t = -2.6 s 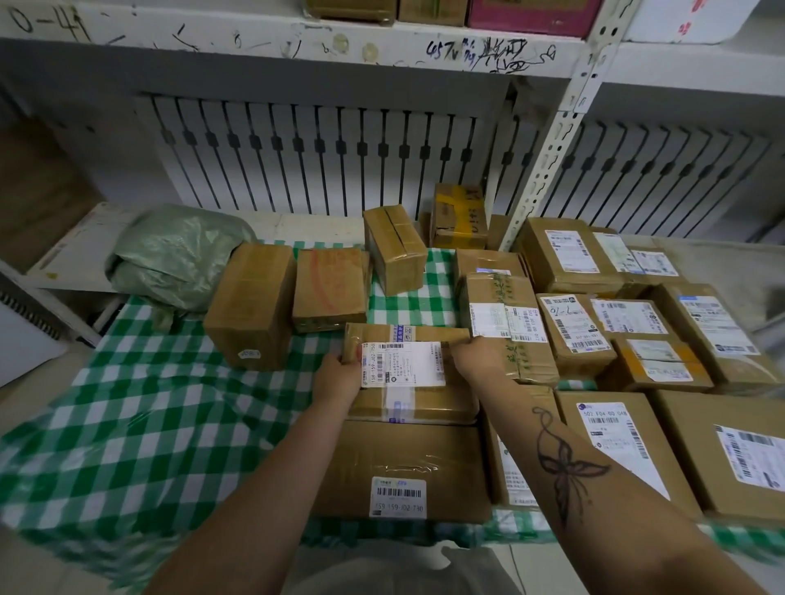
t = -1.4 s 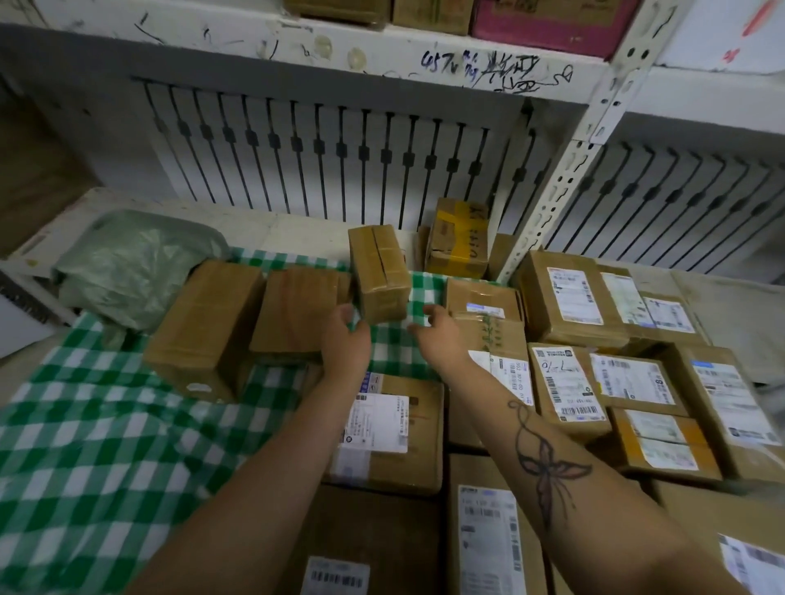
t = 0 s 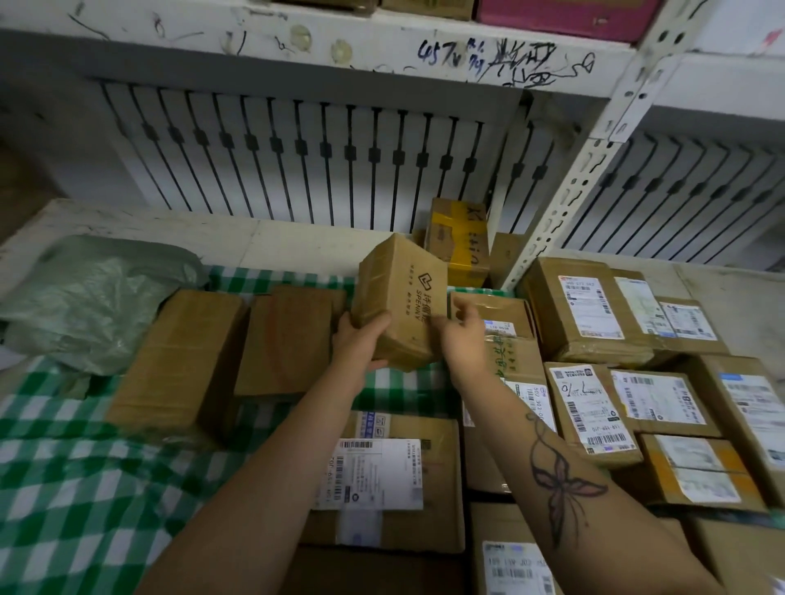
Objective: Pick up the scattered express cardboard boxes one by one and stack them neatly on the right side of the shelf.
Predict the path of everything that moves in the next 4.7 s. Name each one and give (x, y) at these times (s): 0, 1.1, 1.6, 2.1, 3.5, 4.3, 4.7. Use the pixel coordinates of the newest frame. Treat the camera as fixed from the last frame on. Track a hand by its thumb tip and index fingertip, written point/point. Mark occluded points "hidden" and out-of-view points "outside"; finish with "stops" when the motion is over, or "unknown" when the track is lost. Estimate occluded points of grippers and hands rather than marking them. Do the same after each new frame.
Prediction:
small narrow cardboard box with printed logo: (402, 298) (411, 340) (419, 359) (413, 362) (410, 357) stops
flat cardboard box with red marking: (288, 341) (288, 341) (288, 341) (288, 341) (302, 298) (327, 289) (350, 280)
left hand: (393, 317)/(360, 310) (399, 347)/(392, 342) (407, 372)/(399, 370) (373, 343)/(366, 325) (334, 322)/(275, 307) (289, 307)/(307, 311) (334, 307)/(309, 311)
right hand: (427, 313)/(439, 301) (439, 334)/(439, 334) (463, 362)/(450, 359) (421, 336)/(421, 321) (315, 302)/(341, 307) (330, 311)/(351, 305) (396, 289)/(434, 282)

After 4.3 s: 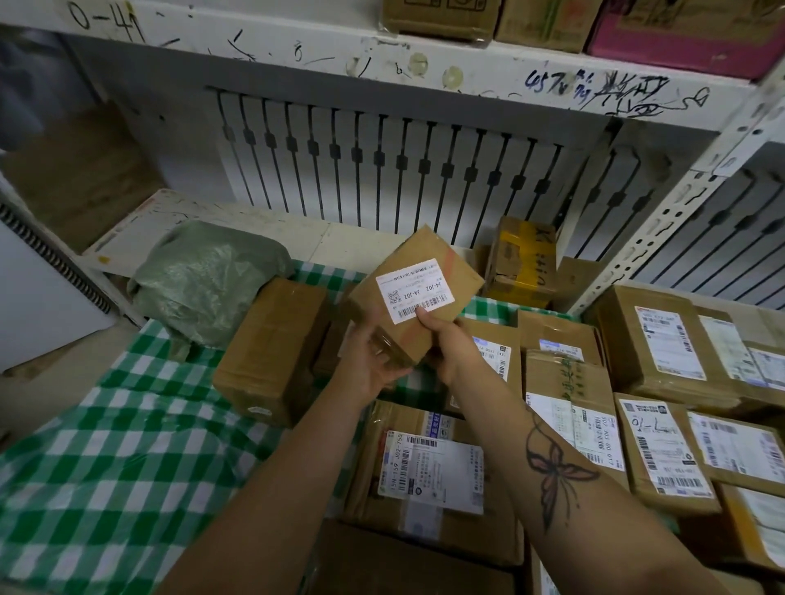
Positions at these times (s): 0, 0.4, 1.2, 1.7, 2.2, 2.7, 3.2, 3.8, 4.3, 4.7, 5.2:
flat cardboard box with red marking: (413, 292) (431, 288) (471, 290) (469, 302) (471, 302) (477, 302) stops
flat cardboard box with yellow-cornered label: (337, 343) (337, 343) (337, 343) (337, 343) (337, 343) (371, 328) (373, 333) (376, 306) (407, 318) (407, 301) (418, 301)
left hand: (380, 304)/(388, 311) (414, 309)/(387, 310) (448, 289)/(439, 286) (440, 308)/(436, 307) (434, 306)/(436, 304) (375, 323)/(354, 307) (364, 339)/(333, 324) (371, 328)/(331, 321) (365, 308)/(332, 321) (359, 307)/(328, 322) (355, 297)/(361, 314)
right hand: (412, 312)/(427, 309) (473, 300)/(509, 297) (503, 313)/(511, 310) (503, 323)/(520, 322) (479, 310)/(484, 300) (405, 326)/(401, 327) (385, 345)/(387, 345) (405, 327)/(412, 310) (464, 296)/(468, 300) (460, 301)/(463, 308) (474, 297)/(480, 292)

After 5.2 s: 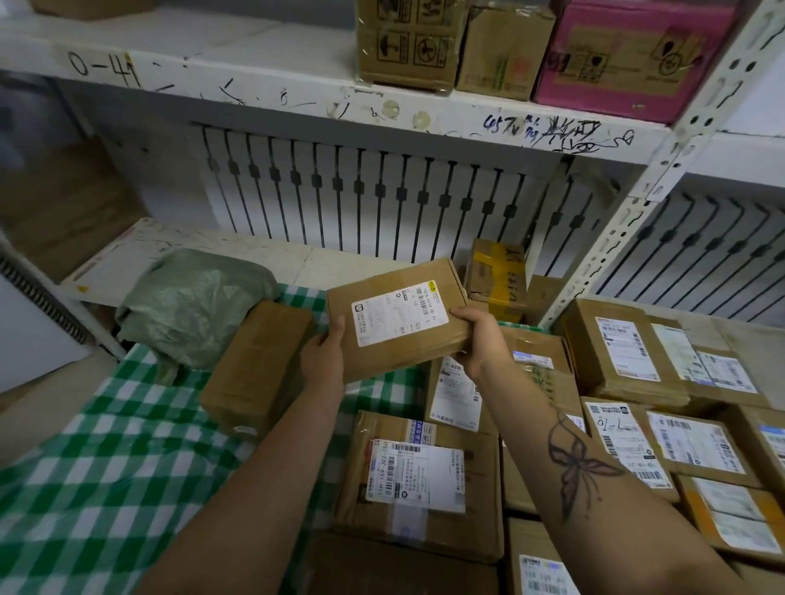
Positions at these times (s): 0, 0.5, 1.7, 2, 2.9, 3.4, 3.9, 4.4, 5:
flat cardboard box with yellow-cornered label: (397, 317) (386, 308) (362, 316) (360, 316) (340, 333) stops
tall cardboard box with small end sticker: (258, 368) (258, 368) (258, 368) (258, 368) (264, 360) (271, 364) (315, 327) (353, 335) (363, 305)
left hand: (339, 315)/(344, 330) (347, 330)/(304, 338) (324, 350)/(326, 348) (333, 352)/(323, 350) (294, 358)/(272, 339) (292, 371)/(227, 351) (280, 335)/(259, 342) (327, 346)/(326, 349) (350, 311)/(339, 308)
right hand: (447, 311)/(453, 306) (412, 322)/(419, 301) (384, 354)/(381, 348) (384, 350)/(378, 348) (317, 373)/(306, 362) (307, 372)/(307, 362) (335, 339)/(343, 347) (390, 331)/(378, 345) (373, 311)/(379, 304)

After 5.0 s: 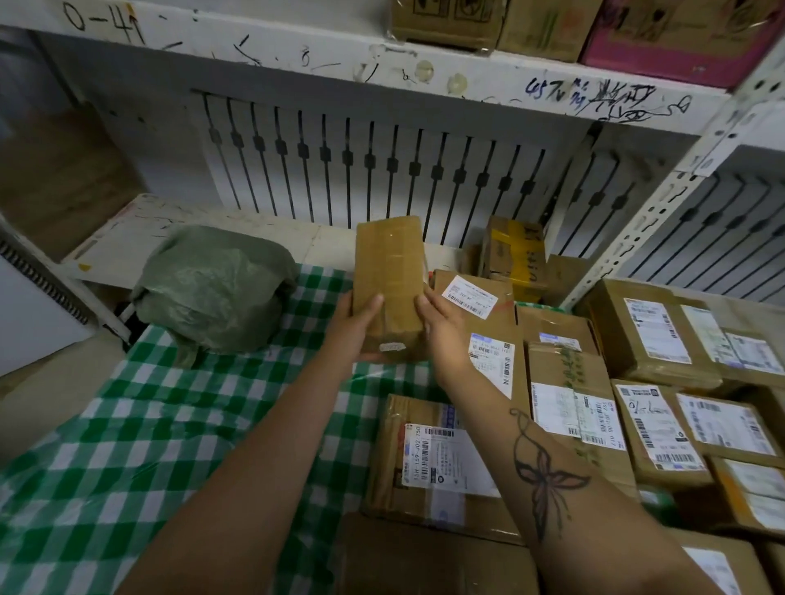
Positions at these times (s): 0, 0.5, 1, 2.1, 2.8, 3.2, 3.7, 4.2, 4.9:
flat cardboard box with yellow-cornered label: (385, 317) (385, 317) (385, 317) (460, 243) (483, 243) (474, 244) (461, 244) (438, 245) (381, 227)
tall cardboard box with small end sticker: (390, 286) (362, 286) (369, 289) (369, 334) (375, 329) (381, 313) (392, 333) (400, 356) (401, 363)
left hand: (383, 292)/(367, 289) (357, 310)/(317, 298) (329, 301)/(347, 308) (331, 346)/(342, 351) (346, 343)/(351, 345) (395, 327)/(355, 335) (359, 304)/(314, 301) (350, 331)/(333, 348) (371, 268)/(374, 278)
right hand: (409, 292)/(410, 285) (387, 307)/(379, 295) (411, 324)/(413, 331) (470, 307)/(493, 298) (487, 307)/(504, 301) (498, 311)/(506, 298) (487, 308)/(488, 296) (468, 302)/(472, 299) (429, 281)/(455, 277)

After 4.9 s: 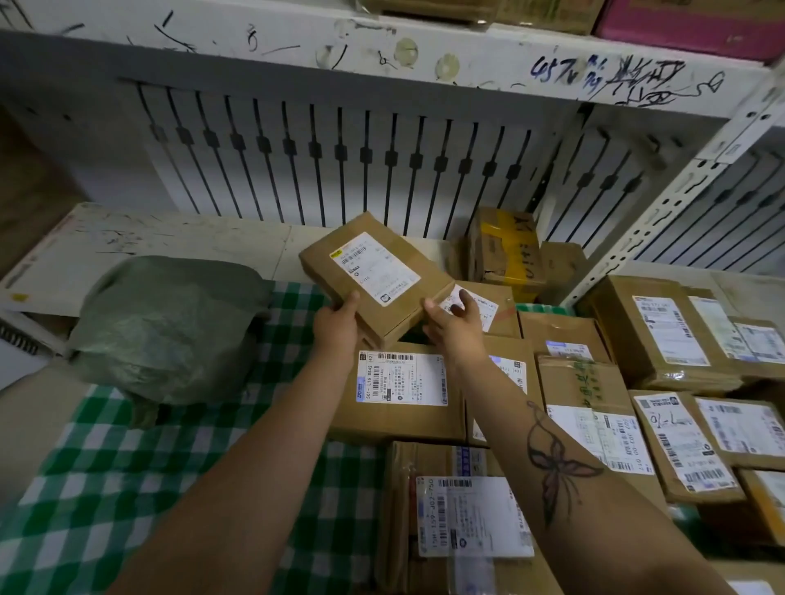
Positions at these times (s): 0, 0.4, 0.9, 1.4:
flat cardboard box with yellow-cornered label: (375, 274) (371, 265) (363, 272) (364, 305)
left hand: (357, 292)/(361, 302) (364, 287)/(333, 289) (322, 286)/(300, 281) (322, 320)/(310, 316)
right hand: (426, 304)/(453, 292) (410, 299)/(429, 273) (420, 299)/(418, 284) (414, 324)/(412, 327)

